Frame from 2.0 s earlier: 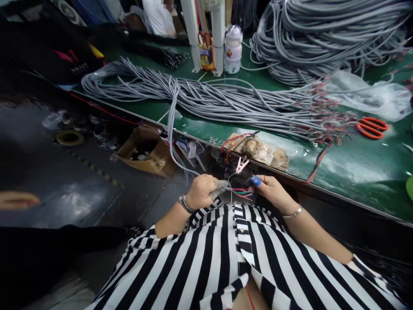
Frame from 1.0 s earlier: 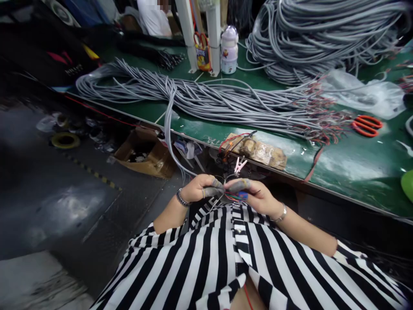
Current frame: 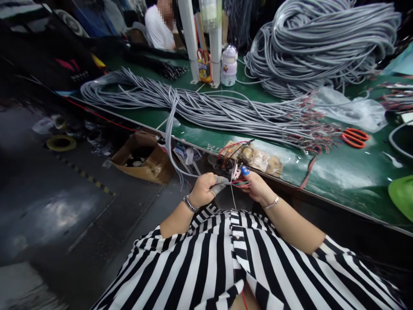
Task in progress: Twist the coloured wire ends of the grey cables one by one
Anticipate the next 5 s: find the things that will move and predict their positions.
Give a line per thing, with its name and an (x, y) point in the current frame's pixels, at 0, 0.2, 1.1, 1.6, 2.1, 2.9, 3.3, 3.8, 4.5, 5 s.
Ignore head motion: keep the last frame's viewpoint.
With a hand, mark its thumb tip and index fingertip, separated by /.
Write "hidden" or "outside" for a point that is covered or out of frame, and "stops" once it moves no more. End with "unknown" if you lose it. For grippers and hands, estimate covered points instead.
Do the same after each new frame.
grey cable with coloured wire ends: (192, 176) (192, 175) (194, 177) (191, 184) (193, 177) (194, 179) (189, 186) (173, 161) hidden hidden
grey cable with coloured wire ends: hidden hidden hidden hidden hidden hidden hidden hidden (235, 134) (257, 177)
left hand: (225, 186)/(229, 183) (226, 185)/(229, 182) (228, 192)/(231, 190) (219, 207)/(223, 203) (224, 190)/(228, 186) (227, 193)/(230, 190) (216, 200)/(219, 199) (209, 158)/(213, 154) (224, 137)/(219, 134) (251, 181)/(237, 175)
right hand: (243, 167)/(239, 180) (243, 165)/(240, 178) (245, 168)/(239, 180) (248, 168)/(241, 179) (244, 166)/(239, 177) (242, 165)/(238, 174) (245, 168)/(240, 178) (289, 156)/(281, 159) (290, 153)/(282, 154) (285, 157)/(282, 156)

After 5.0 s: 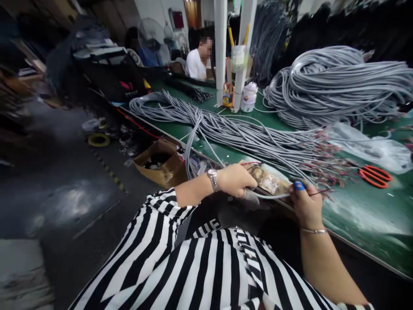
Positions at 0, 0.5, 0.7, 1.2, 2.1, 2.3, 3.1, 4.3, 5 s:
grey cable with coloured wire ends: (265, 197) (194, 198) (191, 200) (201, 199) (198, 197) (199, 198) (199, 190) (201, 196) (192, 200)
left hand: (258, 199)/(245, 191) (217, 217)/(220, 217) (216, 220)/(219, 218) (225, 214)/(222, 220) (219, 206)/(218, 210) (220, 217)/(221, 217) (234, 200)/(235, 198) (230, 219)/(231, 217) (222, 208)/(224, 206)
right hand: (294, 183)/(291, 181) (287, 186)/(284, 183) (268, 202)/(266, 199) (238, 207)/(238, 204) (224, 203)/(224, 202) (227, 204)/(228, 209) (253, 185)/(246, 196) (255, 189)/(249, 198) (249, 201)/(247, 204)

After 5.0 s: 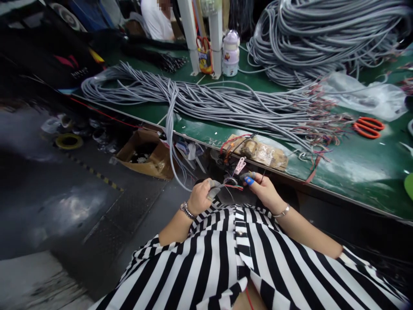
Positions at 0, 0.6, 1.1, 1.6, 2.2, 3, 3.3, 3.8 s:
grey cable with coloured wire ends: (185, 188) (195, 186) (195, 187) (192, 180) (195, 182) (196, 175) (195, 178) (196, 181)
left hand: (218, 190)/(220, 188) (224, 195)/(224, 199) (224, 194)/(224, 197) (218, 190)/(220, 192) (219, 200)/(220, 201) (229, 180)/(230, 181) (228, 184)/(227, 187) (224, 201)/(224, 202)
right hand: (245, 178)/(243, 180) (238, 179)/(241, 186) (239, 184)/(249, 191) (240, 199)/(241, 205) (230, 202)/(222, 197) (243, 164)/(238, 178) (257, 172)/(253, 180) (241, 182)/(245, 186)

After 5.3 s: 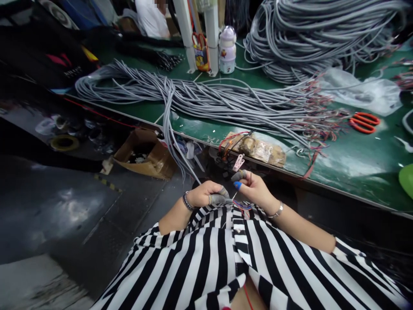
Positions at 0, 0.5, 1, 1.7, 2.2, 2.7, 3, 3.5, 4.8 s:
grey cable with coloured wire ends: (196, 178) (190, 170) (196, 169) (198, 173) (191, 181) (206, 189) stops
grey cable with coloured wire ends: hidden hidden hidden hidden hidden hidden (234, 116) (250, 132) (199, 181)
left hand: (227, 201)/(227, 204) (223, 179)/(225, 180) (230, 173)/(230, 176) (228, 186)/(228, 189) (220, 187)/(221, 183) (224, 128)/(227, 120) (238, 119)/(244, 111) (246, 136)/(242, 134) (214, 199)/(215, 198)
right hand: (233, 184)/(235, 181) (245, 159)/(238, 173) (245, 153)/(236, 166) (249, 156)/(241, 168) (248, 160)/(241, 171) (245, 168)/(240, 179) (240, 173)/(239, 180) (235, 181)/(237, 185) (226, 183)/(227, 183)

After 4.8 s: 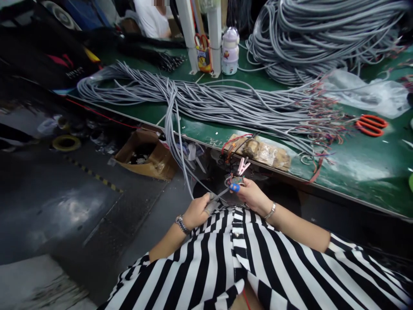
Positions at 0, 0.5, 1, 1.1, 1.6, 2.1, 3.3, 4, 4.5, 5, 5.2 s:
grey cable with coloured wire ends: (201, 184) (196, 186) (196, 188) (197, 187) (199, 183) (193, 187) (192, 197) (196, 195) (198, 184) (201, 180) (195, 193)
left hand: (217, 203)/(218, 201) (220, 188)/(219, 192) (222, 192)/(221, 193) (222, 193)/(221, 193) (221, 192)/(224, 194) (222, 189)/(222, 191) (229, 200)/(226, 201) (239, 192)/(237, 190) (229, 190)/(227, 187) (220, 191)/(219, 185) (229, 193)/(229, 195)
right hand: (229, 187)/(231, 186) (226, 191)/(226, 183) (224, 187)/(224, 182) (225, 188)/(226, 184) (223, 193)/(224, 189) (228, 193)/(231, 194) (234, 190)/(233, 182) (241, 183)/(238, 181) (235, 188)/(236, 181) (239, 184)/(243, 179) (239, 181)/(243, 178)

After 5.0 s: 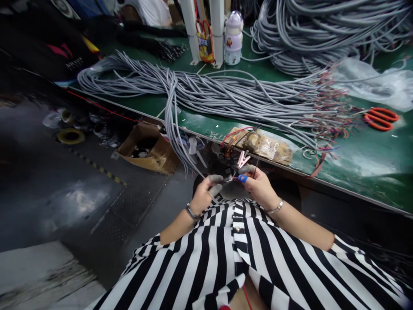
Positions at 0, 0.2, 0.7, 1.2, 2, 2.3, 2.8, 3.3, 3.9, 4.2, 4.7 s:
grey cable with coloured wire ends: (199, 173) (193, 186) (193, 179) (191, 185) (195, 173) (196, 174) (196, 174) (192, 173) (192, 169) (193, 169) (194, 174)
left hand: (218, 184)/(218, 179) (228, 186)/(227, 189) (222, 179)/(222, 182) (226, 183)/(224, 183) (211, 180)/(215, 182) (218, 183)/(220, 185) (219, 184)/(219, 186) (216, 191)/(219, 188) (232, 171)/(231, 167) (231, 176)/(230, 171) (229, 188)/(230, 185)
right hand: (238, 177)/(242, 172) (238, 175)/(242, 172) (232, 178)/(232, 177) (227, 178)/(231, 180) (230, 183)/(226, 179) (228, 182)/(226, 175) (228, 186)/(223, 172) (247, 180)/(251, 184) (247, 157)/(242, 167) (248, 160)/(244, 171) (236, 186)/(239, 181)

